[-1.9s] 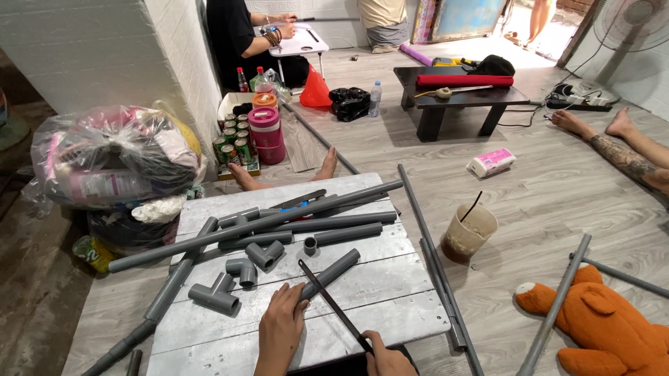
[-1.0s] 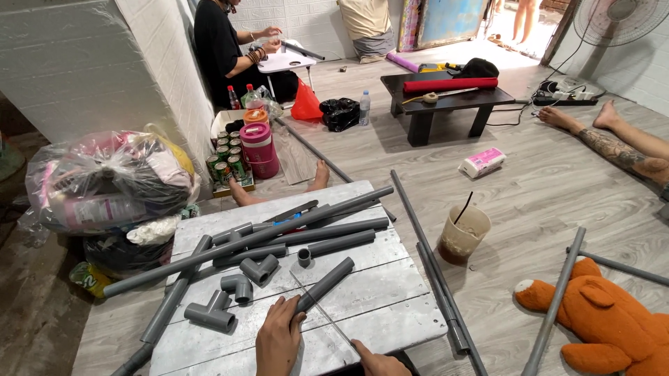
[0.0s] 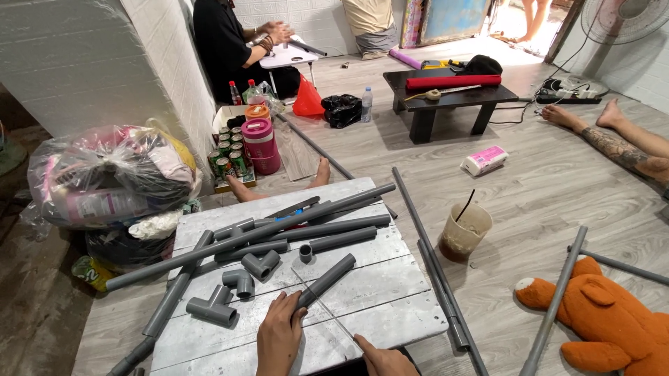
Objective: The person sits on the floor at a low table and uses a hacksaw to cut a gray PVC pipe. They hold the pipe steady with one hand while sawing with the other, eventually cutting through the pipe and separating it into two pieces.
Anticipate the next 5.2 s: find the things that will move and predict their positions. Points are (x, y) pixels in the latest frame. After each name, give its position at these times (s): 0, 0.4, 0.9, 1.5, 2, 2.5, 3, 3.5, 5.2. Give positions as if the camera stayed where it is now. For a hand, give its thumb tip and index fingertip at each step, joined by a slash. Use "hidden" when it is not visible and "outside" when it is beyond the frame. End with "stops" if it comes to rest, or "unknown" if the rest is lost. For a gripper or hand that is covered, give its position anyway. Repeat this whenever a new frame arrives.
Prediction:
short gray PVC pipe: (323, 283) (324, 286) (328, 287) (328, 287) (326, 289) (329, 286) (329, 289) (329, 291) (331, 310)
low whitewashed plank table: (297, 279) (297, 279) (297, 279) (297, 279) (297, 279) (297, 279) (297, 279) (297, 279) (323, 356)
left hand: (303, 311)/(300, 295) (303, 314)/(300, 296) (303, 316)/(301, 299) (303, 317)/(300, 300) (300, 319)/(298, 300) (300, 316)/(297, 297) (299, 318)/(296, 299) (304, 316)/(299, 299) outside
right hand: (366, 358)/(358, 335) (366, 363)/(354, 337) (369, 365)/(358, 339) (365, 362)/(356, 342) (363, 364)/(354, 342) (360, 363)/(350, 338) (366, 359)/(361, 339) (360, 362)/(354, 350) (454, 328)/(452, 332)

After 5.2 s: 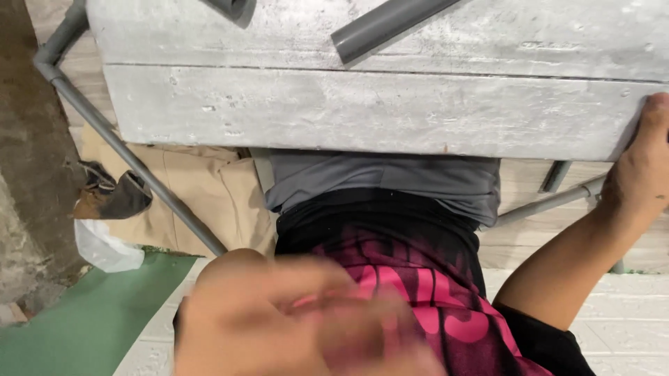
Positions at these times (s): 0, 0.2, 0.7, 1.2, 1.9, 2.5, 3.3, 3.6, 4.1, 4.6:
short gray PVC pipe: (402, 18) (402, 18) (402, 18) (402, 18) (402, 18) (402, 18) outside outside outside outside
low whitewashed plank table: (382, 47) (376, 55) outside outside outside outside stops
left hand: (386, 337)/(362, 336) (54, 166)/(99, 141) (117, 43)/(84, 20) outside outside/(96, 11) outside outside outside outside outside
right hand: (667, 103)/(641, 101) (650, 104)/(655, 122) outside (666, 87)/outside outside (635, 104)/(615, 89) (481, 100)/(476, 110) (484, 96)/(476, 108) stops

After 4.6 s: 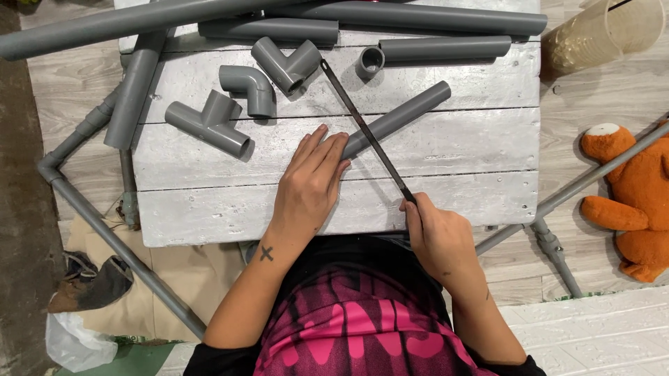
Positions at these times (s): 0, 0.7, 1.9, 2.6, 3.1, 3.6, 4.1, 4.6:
hacksaw blade: (367, 131) (368, 133) (360, 123) (363, 122) (367, 114) (374, 118) (367, 121) (370, 135)
short gray PVC pipe: (385, 126) (385, 123) (385, 124) (385, 120) (385, 111) (384, 105) (379, 113) (381, 121)
left hand: (351, 159)/(349, 132) (352, 158)/(350, 132) (351, 158)/(349, 132) (348, 159)/(349, 132) (354, 155)/(355, 127) (354, 150)/(357, 121) (349, 155)/(354, 127) (347, 161)/(348, 134)
right hand: (410, 203)/(406, 209) (408, 208)/(408, 213) (401, 198)/(402, 203) (397, 197)/(403, 190) (398, 183)/(408, 182) (407, 189)/(415, 194) (402, 190)/(411, 195) (415, 212)/(413, 189)

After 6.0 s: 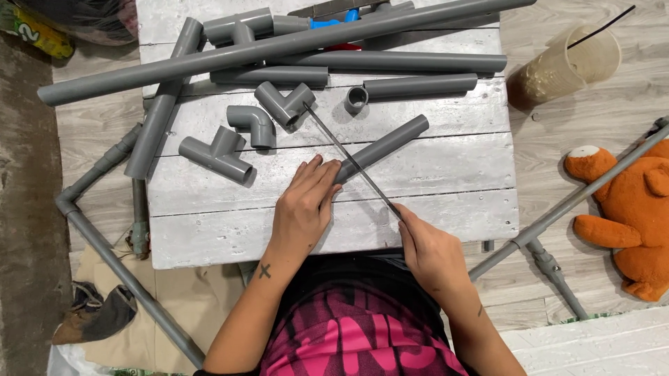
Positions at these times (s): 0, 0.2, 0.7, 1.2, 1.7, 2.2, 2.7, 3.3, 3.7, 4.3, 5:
hacksaw blade: (353, 162) (355, 158) (352, 153) (348, 153) (347, 148) (344, 147) (341, 143) (339, 139) (337, 135) (334, 133) (331, 128)
right hand: (404, 224)/(396, 205) (401, 220)/(391, 199) (399, 217)/(390, 198) (396, 216)/(388, 197) (394, 214)/(384, 195) (391, 210)/(382, 191) (389, 208)/(378, 189) (386, 204)/(376, 186) (384, 200)/(374, 182) (382, 198)/(373, 182) (376, 194)/(371, 179)

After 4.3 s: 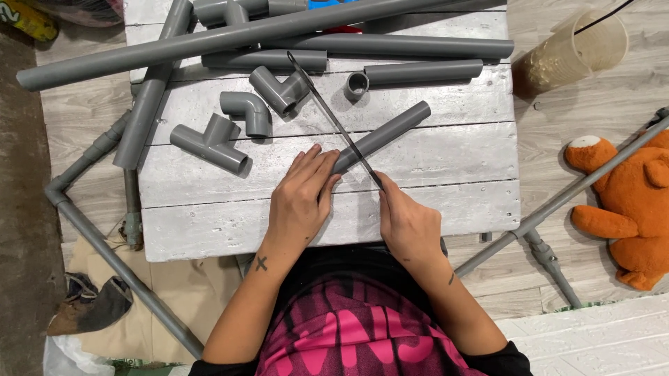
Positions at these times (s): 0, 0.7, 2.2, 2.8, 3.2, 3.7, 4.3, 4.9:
hacksaw blade: (336, 121) (333, 116) (338, 120) (350, 139) (355, 148) (343, 130) (350, 140) (353, 147)
right hand: (385, 191)/(376, 173) (379, 186)/(374, 170) (386, 197)/(386, 199) (397, 209)/(397, 213) (395, 222)/(396, 223) (387, 207)/(388, 210) (392, 213)/(392, 215) (396, 220)/(398, 223)

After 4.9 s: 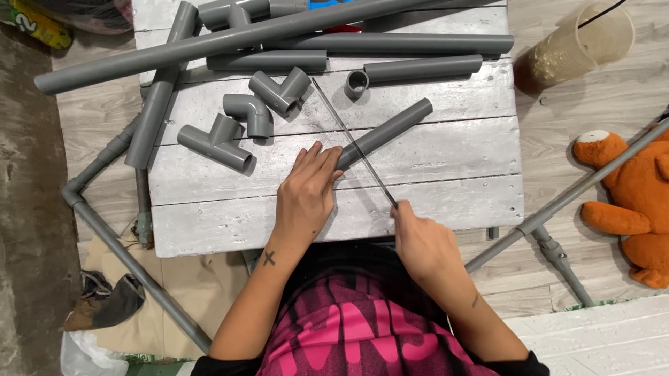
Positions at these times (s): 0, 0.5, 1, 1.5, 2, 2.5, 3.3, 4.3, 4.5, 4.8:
hacksaw blade: (354, 144) (363, 156) (354, 142) (341, 123) (359, 150) (360, 149) (364, 154) (355, 140) (337, 116) (365, 155)
right hand: (398, 216)/(400, 219) (403, 228)/(404, 232) (392, 217)/(396, 220) (385, 197)/(386, 200) (398, 223)/(398, 223) (397, 224)/(397, 225) (402, 228)/(402, 230) (391, 209)/(395, 213) (379, 187)/(380, 189) (401, 228)/(404, 231)

